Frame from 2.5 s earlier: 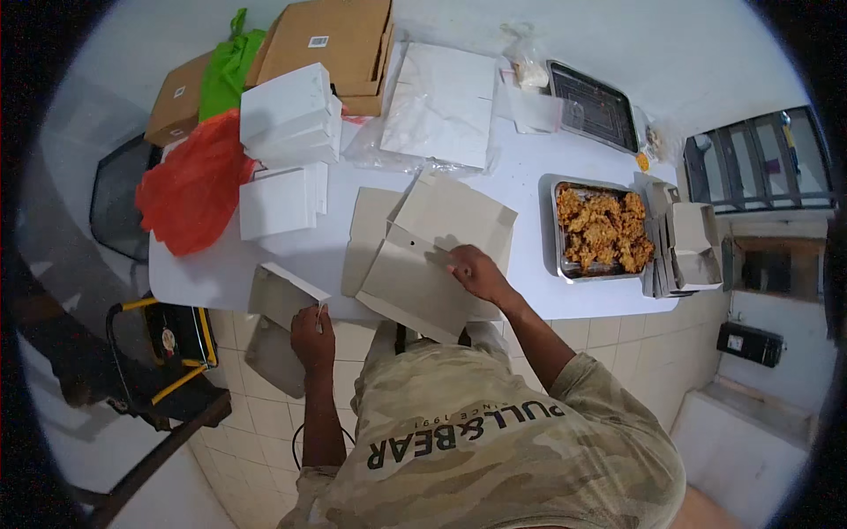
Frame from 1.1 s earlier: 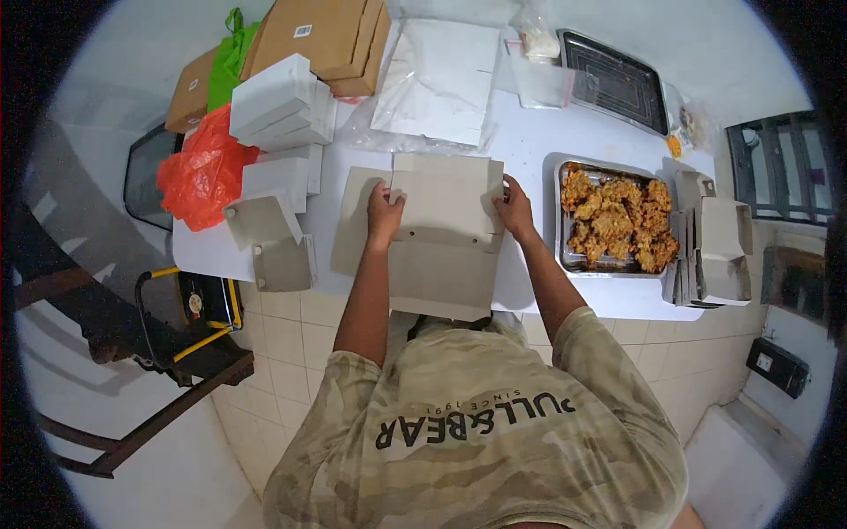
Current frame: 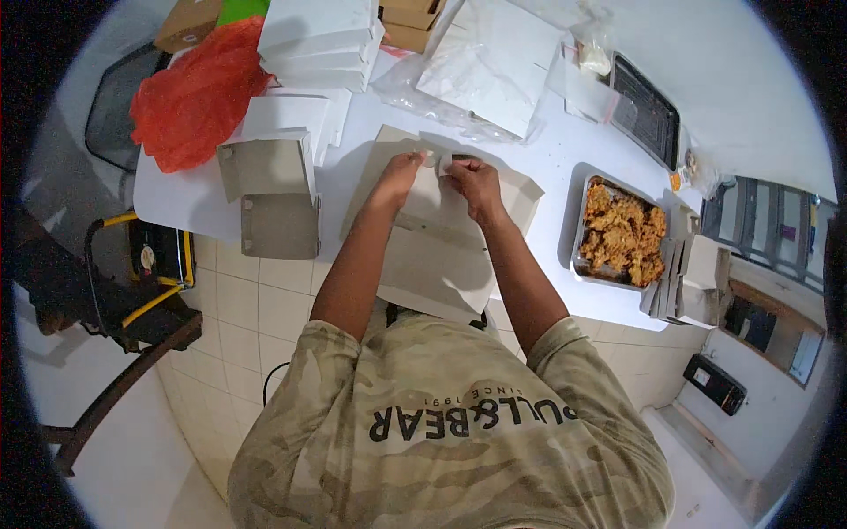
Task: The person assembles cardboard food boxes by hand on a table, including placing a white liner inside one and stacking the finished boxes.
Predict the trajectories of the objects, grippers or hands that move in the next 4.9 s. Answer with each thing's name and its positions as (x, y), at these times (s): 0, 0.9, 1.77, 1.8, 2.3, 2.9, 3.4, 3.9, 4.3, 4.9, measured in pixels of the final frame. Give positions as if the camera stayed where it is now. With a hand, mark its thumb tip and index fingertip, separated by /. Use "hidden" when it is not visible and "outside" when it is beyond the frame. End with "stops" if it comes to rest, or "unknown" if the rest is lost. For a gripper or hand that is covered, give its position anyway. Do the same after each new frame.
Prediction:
foldable cardboard food box blank: (443, 237) (450, 233) (448, 231) (448, 230) (455, 216) (449, 209) (443, 213) (445, 219) (497, 226) (488, 232)
left hand: (427, 154)/(432, 162) (429, 163)/(431, 172) (421, 173)/(416, 169) (419, 173)/(414, 169) (424, 165)/(421, 161) (417, 158)/(409, 152) (402, 150)/(393, 147) (389, 156)/(378, 151) (506, 166)/(493, 171) (493, 183)/(487, 182)
right hand: (450, 165)/(450, 166) (448, 173)/(445, 177) (440, 174)/(435, 179) (439, 174)/(435, 179) (445, 171)/(441, 171) (425, 149)/(419, 152) (496, 169)/(504, 161) (493, 178)/(497, 168) (526, 195)/(533, 181) (521, 190)/(536, 163)

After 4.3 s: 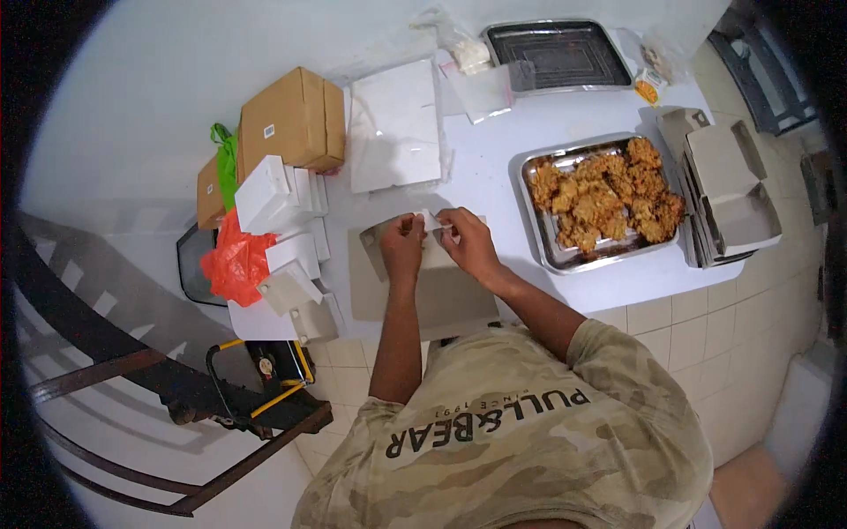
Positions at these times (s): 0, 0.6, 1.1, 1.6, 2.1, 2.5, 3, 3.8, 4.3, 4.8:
foldable cardboard food box blank: (438, 267) (439, 274) (441, 274) (442, 273) (439, 277) (419, 253) (425, 267) (419, 243) (443, 243) (455, 245)
left hand: (420, 215)/(419, 224) (422, 233)/(422, 234) (425, 236)/(426, 234) (423, 234)/(428, 234) (426, 233)/(427, 233) (466, 246)/(460, 229) (483, 280)/(484, 274) (463, 214)/(455, 204) (410, 237)/(401, 222) (422, 251)/(430, 235)
right hand: (448, 229)/(442, 216) (446, 226)/(453, 194) (444, 225)/(451, 200) (446, 221)/(457, 196) (440, 226)/(451, 201) (476, 228)/(484, 216) (502, 286)/(494, 269) (481, 275)/(492, 262) (481, 264)/(489, 255) (487, 254)/(496, 260)

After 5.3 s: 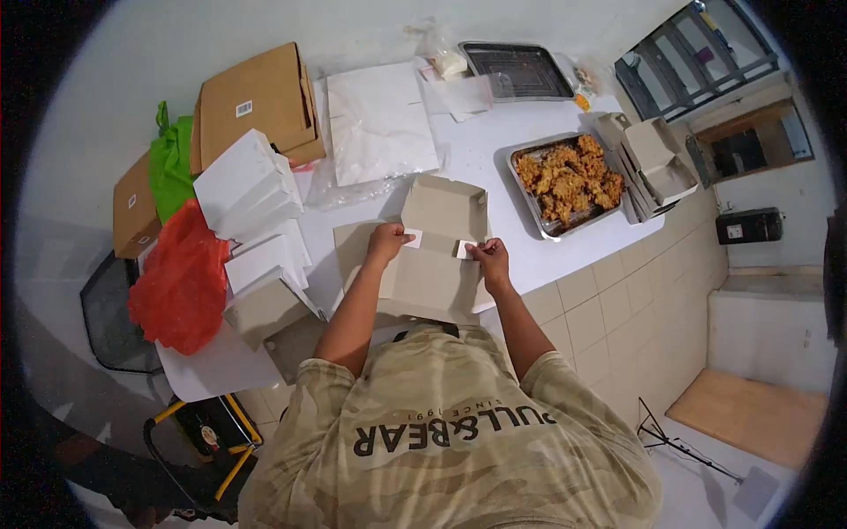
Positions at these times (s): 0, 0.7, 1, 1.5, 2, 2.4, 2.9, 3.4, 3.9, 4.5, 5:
foldable cardboard food box blank: (438, 246) (436, 252) (437, 253) (443, 264) (440, 262) (434, 263) (432, 260) (430, 257) (422, 257) (406, 261) (391, 259)
left hand: (411, 240)/(403, 238) (405, 272)/(403, 257) (397, 275)/(395, 261) (399, 276)/(390, 274) (399, 276)/(392, 274) (400, 282)/(391, 277) (399, 273)/(393, 275) (398, 269)/(392, 273) (380, 264)/(370, 264) (442, 254)/(438, 255) (432, 256)/(428, 254)
right hand: (470, 247)/(481, 247) (414, 253)/(425, 247) (409, 258)/(414, 254) (413, 282)/(413, 283) (411, 282)/(411, 282) (407, 279)/(404, 281) (401, 272)/(399, 277) (406, 273)/(405, 278) (465, 276)/(466, 265) (458, 276)/(455, 260) (450, 257)/(455, 241)

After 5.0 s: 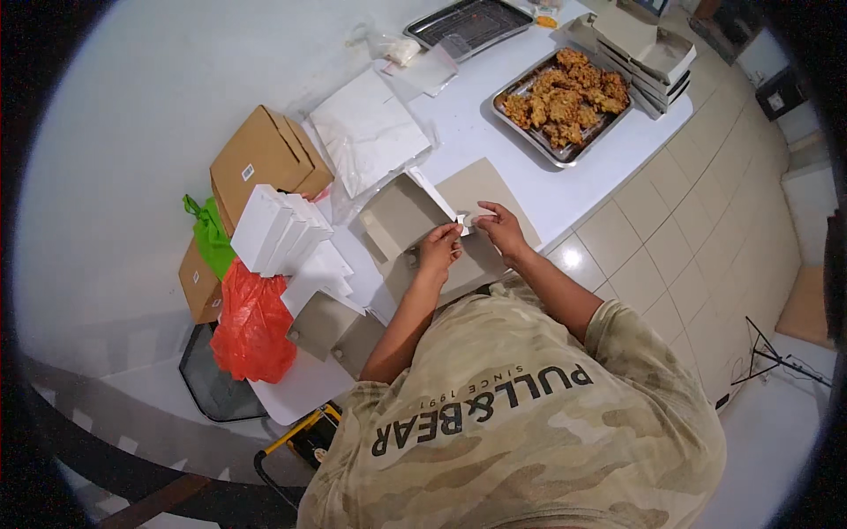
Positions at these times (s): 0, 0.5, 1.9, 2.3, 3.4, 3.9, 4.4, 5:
foldable cardboard food box blank: (422, 243) (427, 235) (462, 203) (450, 200) (464, 215) (464, 209) (473, 201) (471, 195)
left hand: (459, 227)/(457, 227) (459, 225)/(458, 223) (487, 241)/(485, 233) (477, 242)/(476, 232) (498, 245)/(495, 241) (500, 235)/(486, 220) (498, 279)/(490, 265) (479, 269)/(476, 272)
right hand: (476, 222)/(478, 205) (479, 222)/(482, 203) (495, 235)/(494, 231) (487, 235)/(483, 232) (537, 260)/(532, 265) (536, 250)/(531, 255) (507, 248)/(511, 255) (496, 249)/(501, 255)

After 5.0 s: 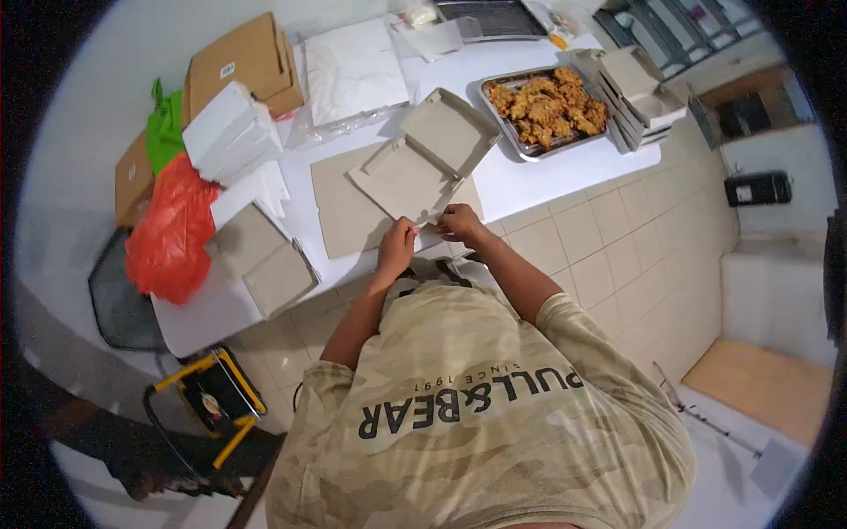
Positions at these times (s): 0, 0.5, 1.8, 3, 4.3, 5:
foldable cardboard food box blank: (427, 159) (432, 163) (417, 163) (404, 170) (425, 175) (425, 176)
left hand: (413, 230)/(410, 232) (412, 208)/(405, 214) (408, 215)/(406, 213) (414, 249)/(417, 233) (402, 237)/(398, 231) (400, 241)/(397, 233)
right hand: (435, 217)/(437, 224) (424, 225)/(430, 234) (413, 220)/(412, 229) (419, 230)/(415, 231) (423, 232)/(413, 225) (405, 229)/(401, 225)

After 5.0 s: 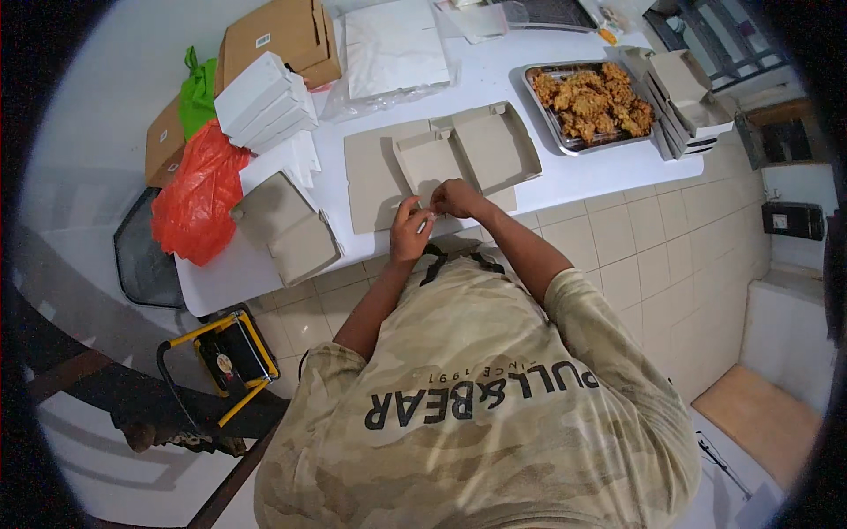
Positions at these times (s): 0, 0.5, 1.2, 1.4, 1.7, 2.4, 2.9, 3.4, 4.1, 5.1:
foldable cardboard food box blank: (463, 159) (474, 162) (475, 169) (488, 175) (493, 195) (445, 177) (431, 178) (427, 183) (426, 193) (427, 193)
left hand: (431, 222)/(428, 213) (435, 218)/(438, 212) (439, 225)/(438, 222) (435, 174)/(426, 175) (423, 179)/(415, 174) (402, 123)/(401, 117) (431, 124)/(429, 128) (458, 148)/(454, 151) (462, 154)/(457, 161) (468, 164)/(464, 166)
right hand: (437, 210)/(434, 205) (438, 207)/(438, 202) (423, 150)/(417, 144) (433, 160)/(431, 160) (443, 162)/(442, 162) (420, 106)/(422, 110) (449, 128)/(449, 129) (470, 157)/(476, 159) (474, 165)/(477, 168) (470, 170)/(472, 172)

